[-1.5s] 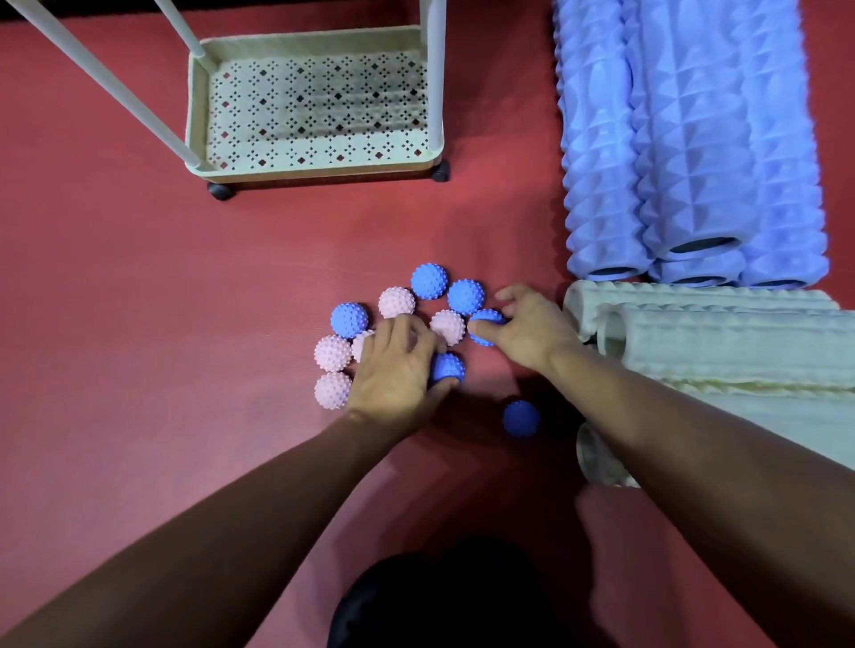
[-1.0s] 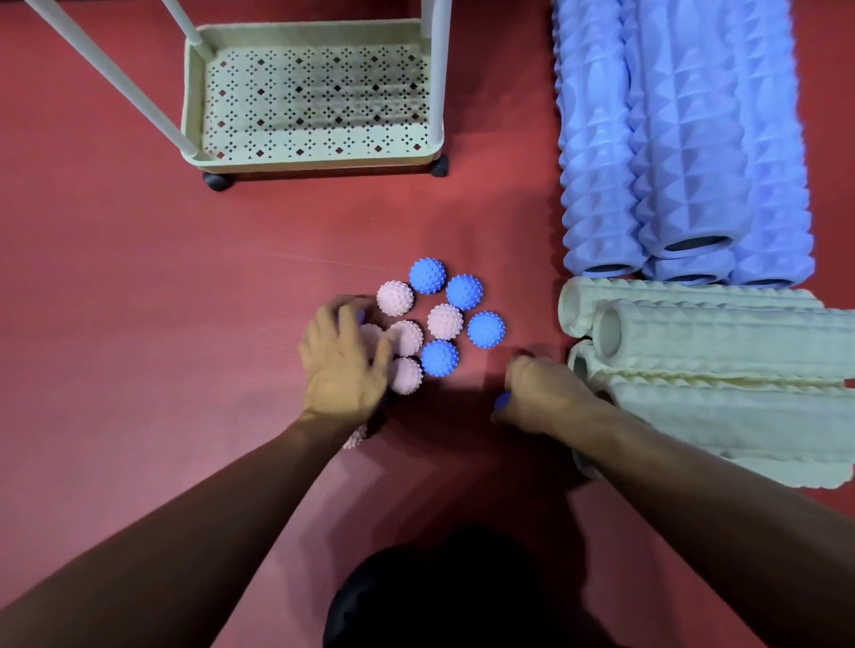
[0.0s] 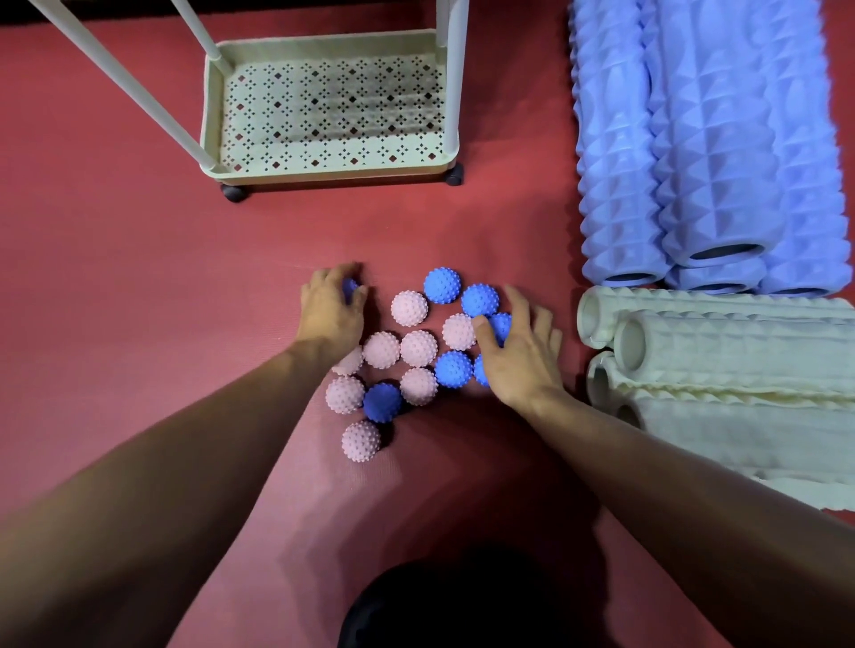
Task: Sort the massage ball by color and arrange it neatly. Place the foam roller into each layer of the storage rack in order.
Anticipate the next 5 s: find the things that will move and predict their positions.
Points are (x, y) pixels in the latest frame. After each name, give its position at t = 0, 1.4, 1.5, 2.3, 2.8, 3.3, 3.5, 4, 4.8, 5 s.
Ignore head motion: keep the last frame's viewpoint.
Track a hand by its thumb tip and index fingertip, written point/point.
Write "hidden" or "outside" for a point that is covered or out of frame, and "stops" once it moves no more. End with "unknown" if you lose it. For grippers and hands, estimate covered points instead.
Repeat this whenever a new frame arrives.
blue spiky massage ball: (347, 290) hidden hidden hidden hidden (381, 330) stops
blue foam roller: (716, 114) (716, 114) (716, 114) (716, 114) (716, 114) (726, 49) outside hidden hidden hidden
left hand: (363, 286)/(348, 258) (535, 268)/(473, 187) (808, 148)/(551, 54) unknown
right hand: (479, 318)/(508, 286) (582, 310)/(567, 212) (728, 260)/(673, 118) unknown

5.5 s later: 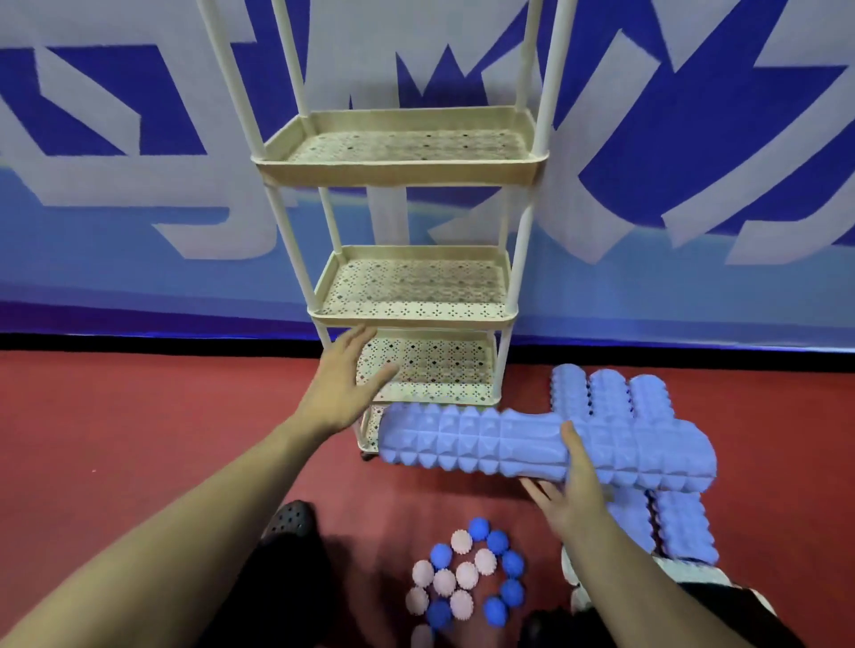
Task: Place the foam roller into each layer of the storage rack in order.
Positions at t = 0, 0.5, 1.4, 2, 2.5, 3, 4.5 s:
blue foam roller: (545, 448) (561, 483) (491, 482) (456, 481) (434, 473) (433, 473) (396, 453)
left hand: (401, 368)/(374, 332) (426, 324)/(414, 326) (434, 362)/(430, 358) (431, 360)/(426, 350) (430, 372)/(418, 332) (357, 486)/(334, 456) (342, 471)/(312, 410)
right hand: (564, 419)/(554, 437) (561, 457)/(586, 491) (497, 465)/(514, 495) (451, 456)/(469, 483) (449, 484)/(451, 497) (492, 492)/(517, 508) (461, 485)/(497, 471)

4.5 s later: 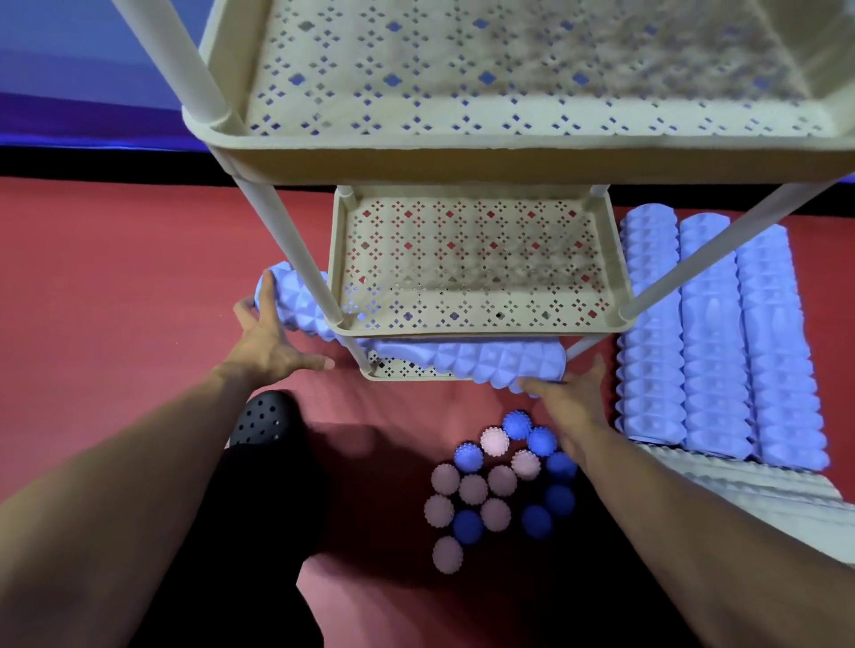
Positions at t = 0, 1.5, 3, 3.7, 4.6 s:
blue foam roller: (412, 339) (463, 306) (473, 311) stops
blue foam roller: (652, 321) (652, 321) (655, 321) (815, 343) hidden
left hand: (329, 364)/(271, 271) (389, 384)/(356, 347) (551, 402)/(521, 392) (761, 401)/(653, 380) unknown
right hand: (512, 386)/(557, 362) (550, 370)/(579, 322) (613, 385)/(677, 392) (826, 403)/(766, 409) unknown

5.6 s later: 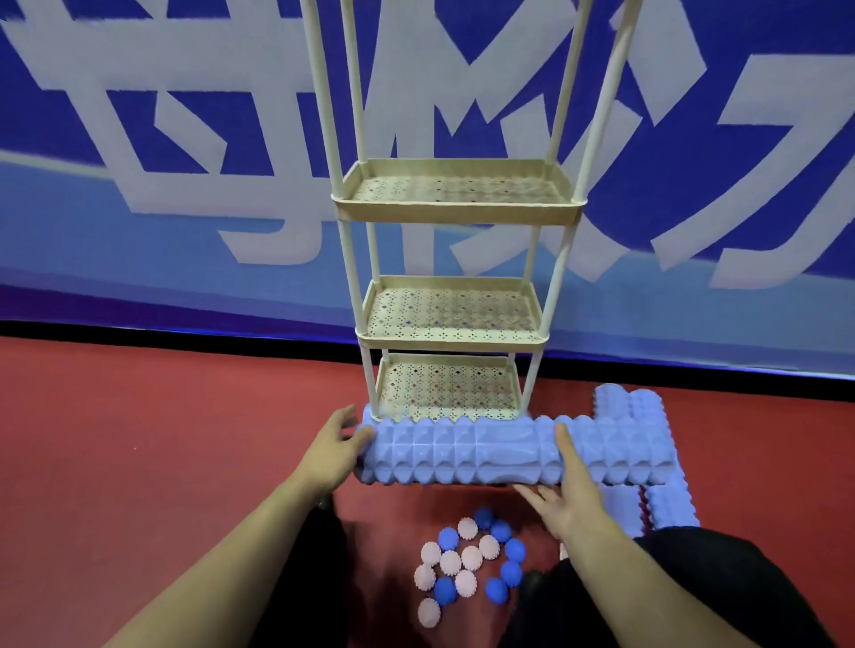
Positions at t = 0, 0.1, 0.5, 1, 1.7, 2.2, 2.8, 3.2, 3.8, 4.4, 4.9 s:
blue foam roller: (514, 450) (515, 462) (515, 478) (482, 465) (435, 447) (415, 437) (418, 430) (415, 428) (426, 420) (444, 429) (444, 429)
left hand: (374, 426)/(358, 407) (370, 415)/(347, 396) (388, 380)/(366, 361) (390, 384)/(369, 353) (392, 392)/(365, 353) (387, 401)/(370, 353) (360, 441)/(318, 406) (356, 444)/(317, 411) (365, 452)/(337, 417) (379, 459)/(361, 435) (498, 461)/(480, 456)
right hand: (548, 423)/(536, 437) (542, 434)/(535, 448) (529, 455)/(527, 465) (496, 443)/(494, 455) (451, 433)/(445, 439) (433, 435)/(436, 436) (458, 457)/(480, 454) (473, 460)/(508, 441) (489, 446)/(502, 429) (537, 451)/(542, 432) (613, 479)/(631, 470)

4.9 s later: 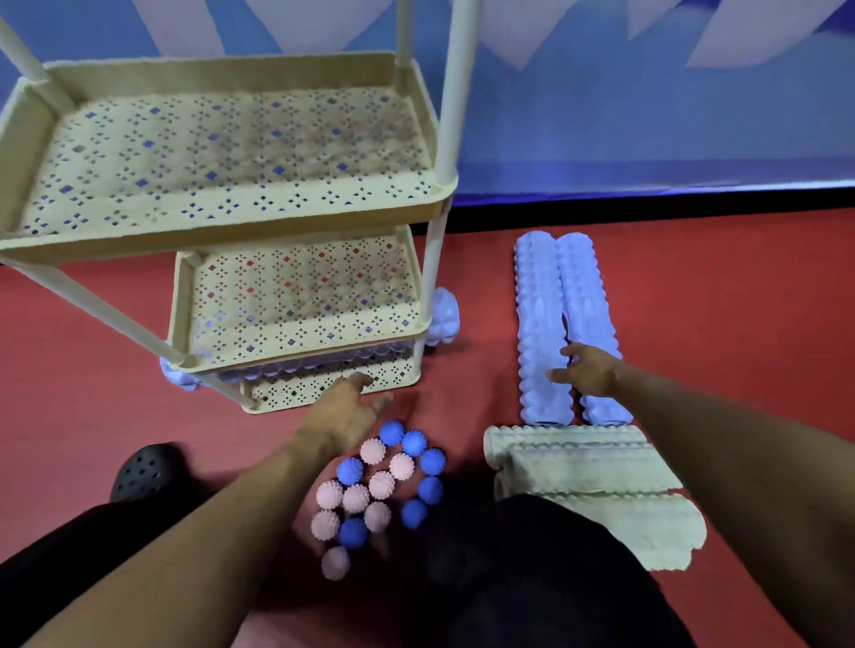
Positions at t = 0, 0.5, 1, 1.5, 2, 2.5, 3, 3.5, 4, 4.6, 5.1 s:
blue foam roller: (541, 325) (538, 319) (533, 317) (648, 255) (680, 75) (260, 311) (272, 376) (374, 377) (429, 341) (336, 312) (274, 303)
left hand: (392, 392)/(368, 381) (436, 386)/(424, 387) (434, 376)/(425, 377) (497, 331)/(442, 320) unknown
right hand: (546, 372)/(566, 351) (520, 392)/(563, 382) (512, 364)/(511, 380) (613, 284)/(550, 290) unknown

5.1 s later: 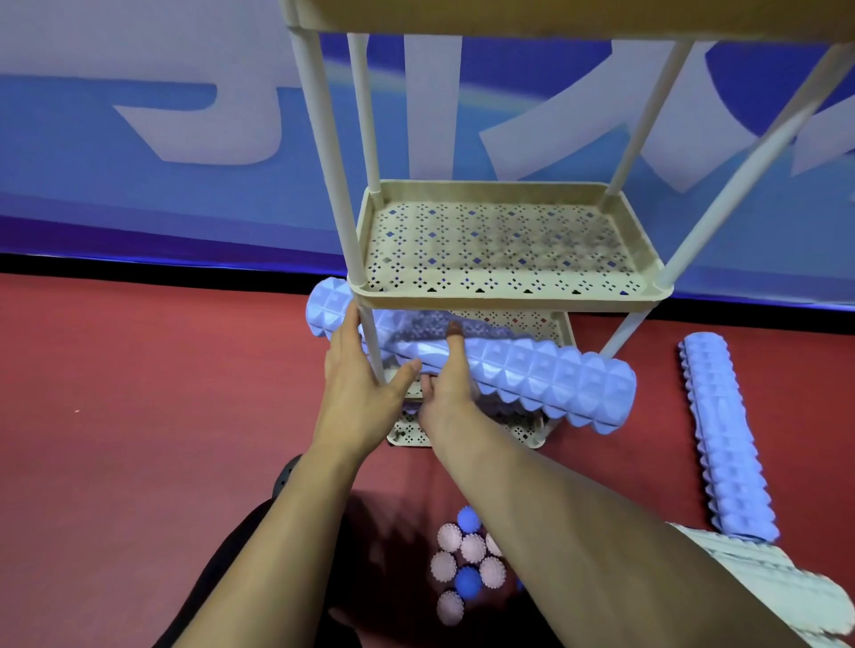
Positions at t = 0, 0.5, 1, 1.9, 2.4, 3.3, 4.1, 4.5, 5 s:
blue foam roller: (470, 355) (438, 341) (423, 322) (422, 335) (420, 336) (485, 328) (476, 322) stops
left hand: (413, 364)/(370, 293) (419, 365)/(372, 295) (359, 372)/(325, 326) (339, 380)/(308, 341) (345, 387)/(303, 336) (402, 365)/(379, 325) (570, 399)/(528, 379) (648, 425)/(607, 402) (651, 417)/(612, 395)
right hand: (440, 329)/(437, 363) (418, 315)/(411, 352) (462, 317)/(465, 334) (539, 396)/(585, 417) (556, 387)/(563, 332) (592, 379)/(627, 325) (684, 454)/(710, 441) (726, 492)/(765, 487) (685, 485)/(744, 512)

